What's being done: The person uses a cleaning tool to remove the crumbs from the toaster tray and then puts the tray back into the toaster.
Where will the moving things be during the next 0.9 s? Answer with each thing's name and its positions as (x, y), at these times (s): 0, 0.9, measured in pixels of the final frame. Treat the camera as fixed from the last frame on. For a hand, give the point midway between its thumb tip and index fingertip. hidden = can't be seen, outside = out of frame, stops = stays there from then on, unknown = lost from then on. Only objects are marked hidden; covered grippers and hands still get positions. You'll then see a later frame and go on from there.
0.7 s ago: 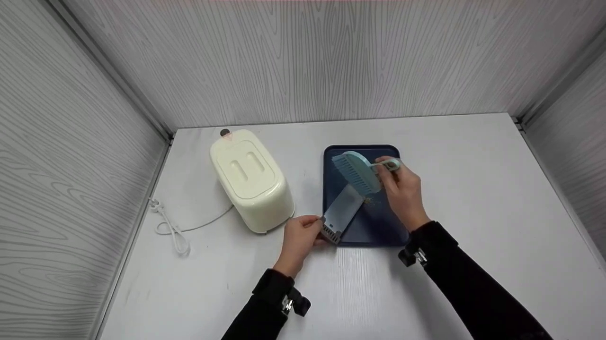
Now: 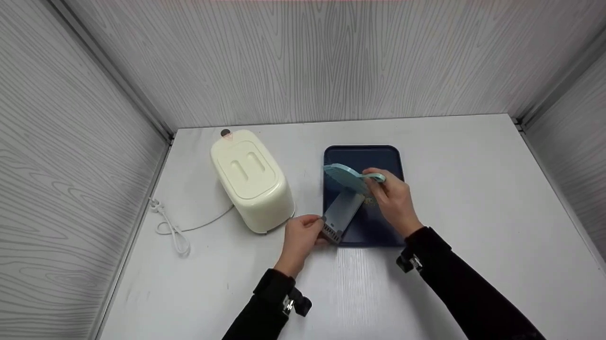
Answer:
light blue hand brush: (349, 176) (366, 182)

